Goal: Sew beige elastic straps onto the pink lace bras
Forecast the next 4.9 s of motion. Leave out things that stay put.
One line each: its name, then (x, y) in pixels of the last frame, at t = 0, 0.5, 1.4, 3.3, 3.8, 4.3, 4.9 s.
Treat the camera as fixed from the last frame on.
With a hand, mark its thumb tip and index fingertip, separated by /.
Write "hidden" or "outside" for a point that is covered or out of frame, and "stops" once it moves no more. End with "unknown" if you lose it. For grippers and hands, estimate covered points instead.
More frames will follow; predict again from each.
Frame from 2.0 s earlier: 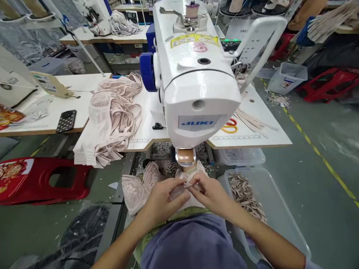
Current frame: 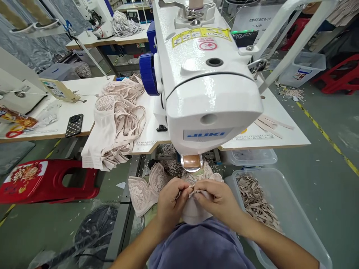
pink lace bra: (197, 194) (201, 192) (199, 192) (205, 181) (205, 180) (206, 179) (201, 175)
left hand: (188, 185)/(192, 192) (191, 189)/(196, 188) (192, 176)/(192, 180) (188, 170)/(191, 170) (188, 171)/(191, 170) (186, 173)/(190, 166) (184, 171)/(187, 164)
right hand: (195, 192)/(191, 196) (198, 182)/(200, 189) (198, 174)/(196, 178) (200, 155)/(190, 157) (197, 153)/(189, 156) (199, 154)/(191, 151) (202, 156)/(198, 144)

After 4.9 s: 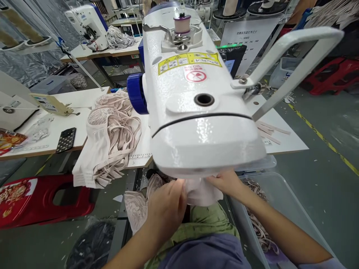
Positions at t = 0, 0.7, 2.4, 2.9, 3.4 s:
pink lace bra: (201, 191) (177, 220) (193, 212) (189, 214) (190, 212)
left hand: (183, 189)/(185, 180) (142, 212)/(152, 207) (171, 199)/(174, 211) (170, 195)/(173, 205) (175, 196)/(180, 201)
right hand: (201, 169)/(196, 156) (155, 214)/(153, 213) unknown

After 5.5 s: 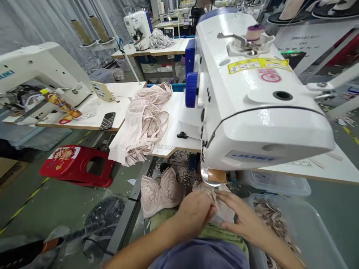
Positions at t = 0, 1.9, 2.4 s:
pink lace bra: (216, 205) (228, 197) (219, 187)
left hand: (213, 208)/(212, 211) (209, 180)/(207, 177) (204, 180)/(203, 175)
right hand: (221, 218)/(214, 202) (216, 155)/(215, 157) (216, 156)/(216, 157)

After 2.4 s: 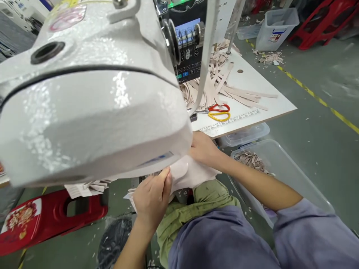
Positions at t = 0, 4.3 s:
pink lace bra: (188, 173) (202, 212)
left hand: (171, 175)/(170, 169) (188, 196)/(190, 200)
right hand: (175, 144)/(178, 145) (205, 169)/(205, 165)

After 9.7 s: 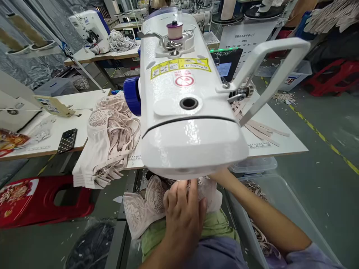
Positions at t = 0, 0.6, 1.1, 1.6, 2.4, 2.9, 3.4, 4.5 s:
pink lace bra: (205, 194) (208, 202) (201, 197) (195, 196) (196, 197) (195, 199) (193, 202) (181, 195)
left hand: (200, 196)/(196, 177) (200, 192)/(198, 175) (180, 192)/(172, 178) (175, 184)/(172, 178) (171, 178)/(172, 179) unknown

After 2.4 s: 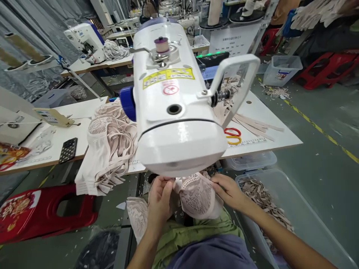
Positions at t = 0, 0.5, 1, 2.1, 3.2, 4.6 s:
pink lace bra: (196, 196) (195, 198) (194, 201) (182, 196) (184, 210) (192, 196)

